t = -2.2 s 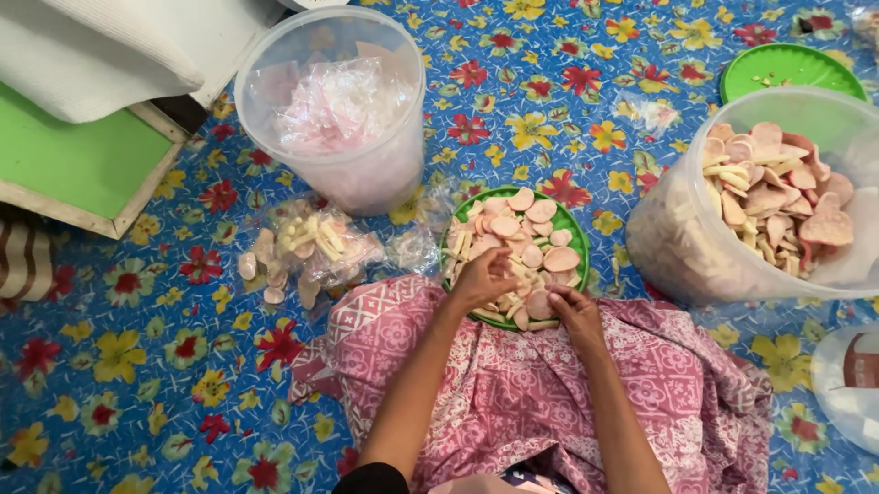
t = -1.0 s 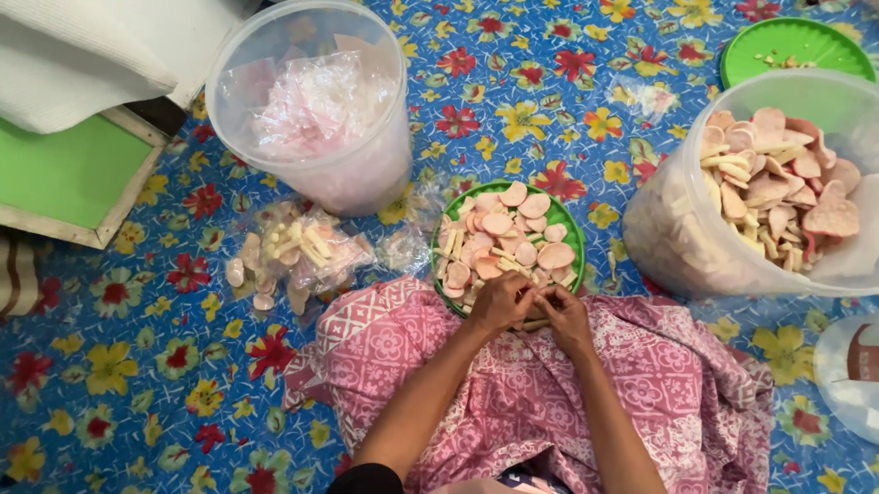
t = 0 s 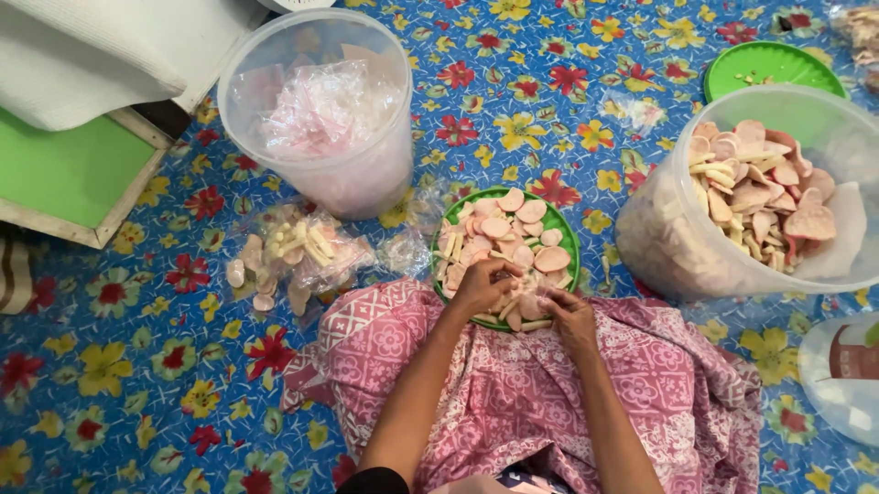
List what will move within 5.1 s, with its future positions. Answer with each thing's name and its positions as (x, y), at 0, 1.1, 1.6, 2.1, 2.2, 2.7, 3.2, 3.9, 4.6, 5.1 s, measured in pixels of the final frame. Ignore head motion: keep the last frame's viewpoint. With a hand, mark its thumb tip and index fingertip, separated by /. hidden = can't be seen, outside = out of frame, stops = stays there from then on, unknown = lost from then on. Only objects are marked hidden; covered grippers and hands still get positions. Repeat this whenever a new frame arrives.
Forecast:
small clear plastic cracker bag: (529, 294) (517, 268) (514, 265) (486, 249) (477, 240) (471, 231) (483, 238) (530, 289) stops
left hand: (514, 282)/(522, 271) (509, 270)/(509, 260) (506, 268)/(507, 259) (479, 247)/(477, 238) (471, 240)/(468, 231) (463, 231)/(459, 223) (473, 240)/(471, 231) (512, 282)/(515, 274) (525, 297)/(531, 275) (529, 295)/(535, 277)
right hand: (536, 299)/(540, 286) (544, 302)/(548, 285) (543, 293)/(550, 288) (538, 290)/(543, 276) (522, 289)/(518, 277) (475, 281)/(469, 256) (489, 273)/(492, 260) (551, 294)/(556, 287) (543, 292)/(547, 280) (545, 291)/(550, 287)

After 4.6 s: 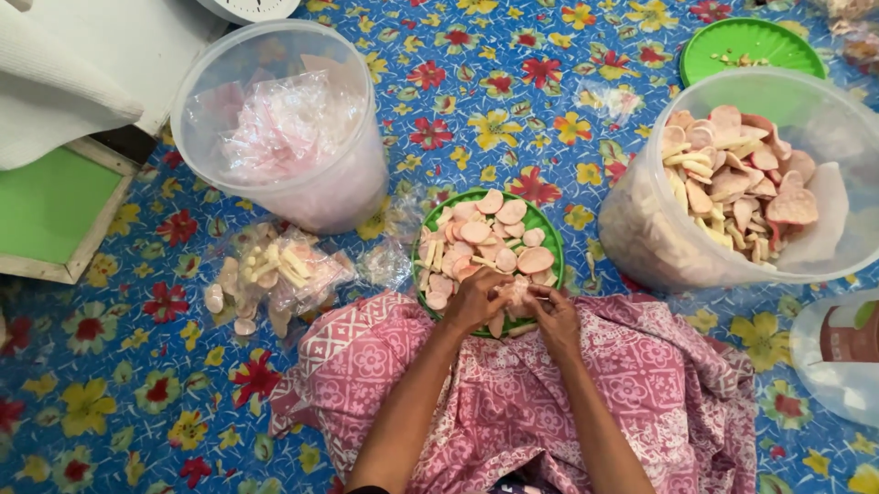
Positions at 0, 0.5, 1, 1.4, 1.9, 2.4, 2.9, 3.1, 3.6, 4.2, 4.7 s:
small clear plastic cracker bag: (516, 294) (520, 294) (496, 266) (485, 261) (490, 263) (517, 292) (519, 296) (520, 295) (519, 294) (512, 305) (512, 308)
left hand: (510, 301)/(514, 278) (513, 299)/(518, 280) (485, 271)/(490, 259) (466, 260)/(470, 248) (473, 263)/(477, 251) (498, 287)/(504, 276) (507, 297)/(510, 275) (507, 296)/(510, 275) (505, 293)/(513, 271) (510, 300)/(511, 293) (513, 303)/(511, 298)
right hand: (527, 295)/(531, 282) (530, 293)/(536, 288) (533, 289)/(536, 282) (512, 266)/(511, 246) (515, 266)/(522, 255) (536, 291)/(541, 280) (538, 293)/(539, 283) (533, 294)/(535, 283) (527, 296)/(534, 280) (505, 313)/(511, 291) (511, 307)/(512, 303)

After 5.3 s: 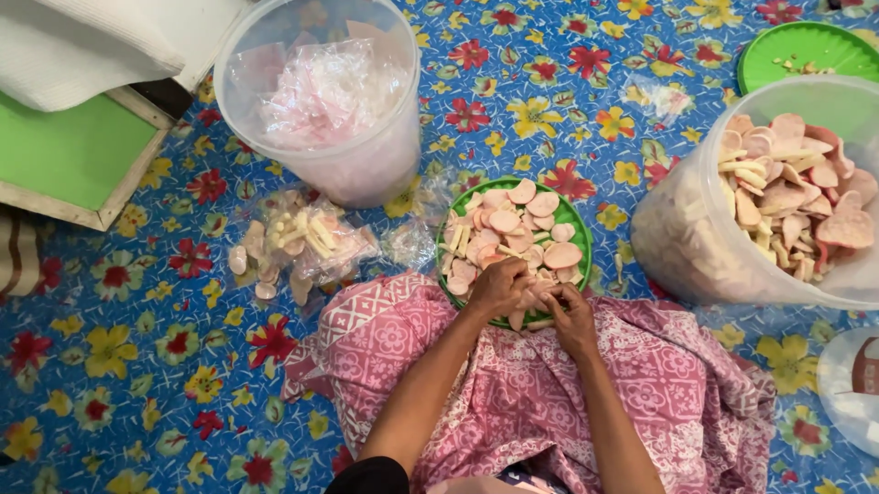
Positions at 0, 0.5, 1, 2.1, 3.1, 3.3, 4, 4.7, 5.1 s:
small clear plastic cracker bag: (538, 294) (538, 287) (341, 220) (286, 220) stops
small clear plastic cracker bag: (409, 244) (409, 244) (409, 244) (415, 240) (422, 230) (424, 224) (524, 316) (526, 273) (544, 301)
left hand: (531, 281)/(522, 282) (529, 273)/(523, 274) (299, 229)/(298, 221) (407, 212)/(409, 215) (414, 201)/(414, 200) (410, 199)/(411, 199) (528, 315)/(536, 286) (511, 260)/(515, 242) (553, 288)/(546, 281)
right hand: (537, 295)/(539, 298) (554, 284)/(549, 286) (549, 289)/(548, 288) (543, 288)/(543, 287) (541, 289)/(543, 288) (541, 289)/(542, 288) (521, 309)/(523, 305) (552, 289)/(553, 283) (545, 288)/(544, 285)

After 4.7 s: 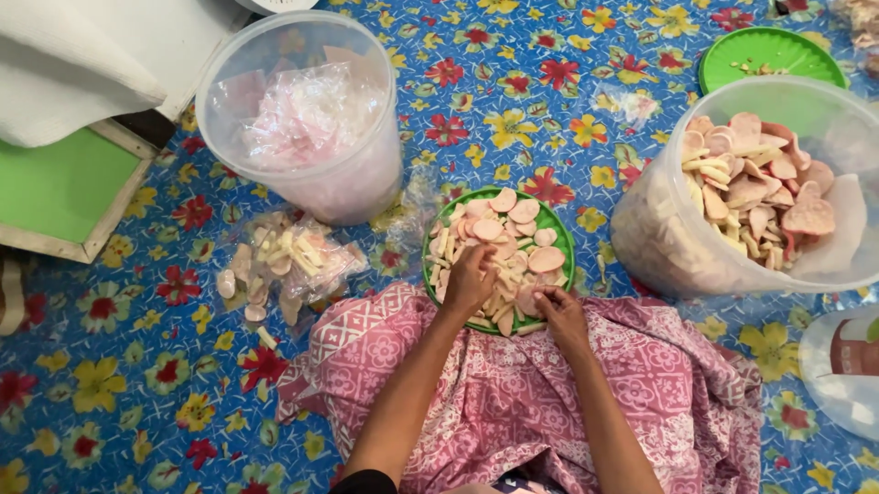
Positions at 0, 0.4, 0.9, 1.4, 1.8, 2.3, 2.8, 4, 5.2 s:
small clear plastic cracker bag: (510, 281) (530, 305) (527, 311) (525, 314) (527, 308) (532, 304) (524, 291) (530, 292) (490, 238)
left hand: (494, 269)/(496, 252) (536, 294)/(529, 288) (528, 297)/(525, 293) (524, 297)/(522, 297) (525, 294)/(520, 294) (528, 292)/(521, 294) (507, 288)/(517, 268) (524, 301)/(526, 283) (484, 243)/(482, 235)
right hand: (535, 295)/(536, 289) (529, 294)/(528, 291) (515, 307)/(518, 306) (516, 308)/(523, 307) (532, 299)/(532, 300) (538, 297)/(532, 295) (523, 308)/(527, 295) (522, 305)/(518, 298) (486, 283)/(485, 267)

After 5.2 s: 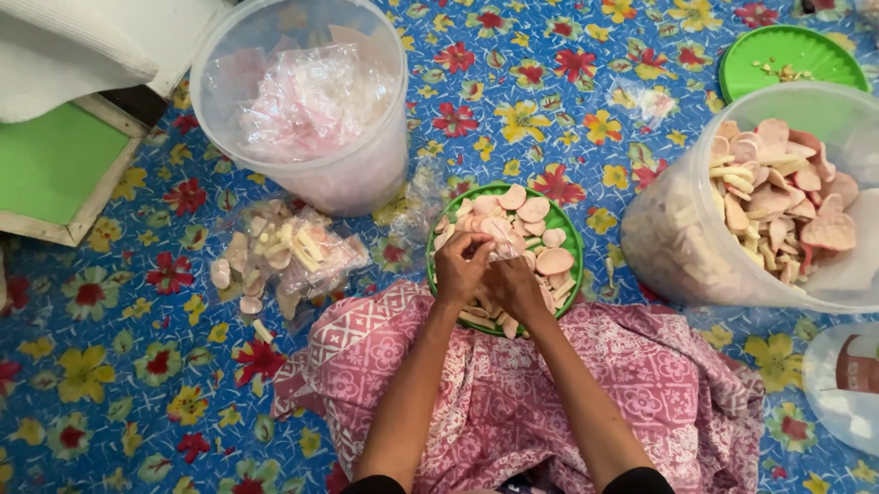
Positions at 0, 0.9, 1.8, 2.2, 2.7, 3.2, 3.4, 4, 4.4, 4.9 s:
small clear plastic cracker bag: (501, 240) (495, 237) (533, 283) (535, 285) (537, 293) (541, 297) (540, 298) (540, 297) (542, 295) (498, 226)
left hand: (493, 243)/(491, 236) (488, 241)/(486, 233) (518, 282)/(521, 275) (521, 286)/(523, 275) (532, 293)/(536, 276) (534, 296)/(544, 278) (532, 297)/(546, 276) (532, 302)/(540, 278) (529, 297)/(535, 284) (489, 239)/(485, 227)
right hand: (490, 282)/(490, 265) (491, 273)/(490, 266) (557, 295)/(559, 287) (551, 295)/(553, 286) (546, 291)/(550, 280) (548, 293)/(552, 289) (553, 293)/(556, 291) (546, 298)/(565, 274) (552, 295)/(568, 269) (550, 288)/(551, 274)

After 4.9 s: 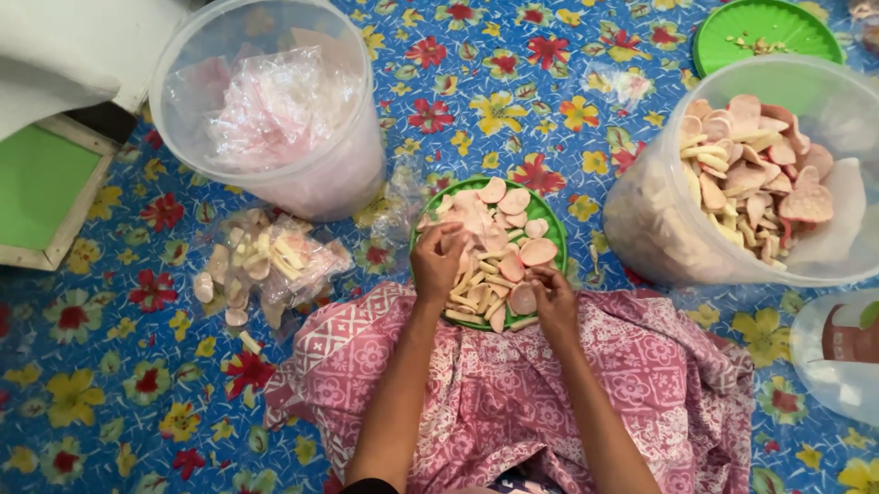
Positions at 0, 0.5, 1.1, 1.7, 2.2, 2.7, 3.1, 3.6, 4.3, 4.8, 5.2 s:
small clear plastic cracker bag: (475, 224) (449, 223) (512, 264) (524, 276) stops
left hand: (467, 238)/(462, 226) (439, 225)/(432, 213) (488, 258)/(489, 245) (500, 283)/(505, 270) (509, 285)/(511, 272) (504, 279)/(510, 265) (517, 282)/(519, 267) (519, 292)/(524, 263) (509, 292)/(528, 250) (523, 292)/(534, 251) (524, 282)/(528, 252)
right hand: (533, 282)/(533, 268) (453, 276)/(448, 250) (535, 281)/(544, 266) (548, 288)/(558, 276) (544, 288)/(554, 278) (544, 286)/(553, 276) (544, 284)/(553, 273) (543, 287)/(550, 273) (554, 285)/(549, 275) (547, 284)/(549, 271) (534, 294)/(546, 269)

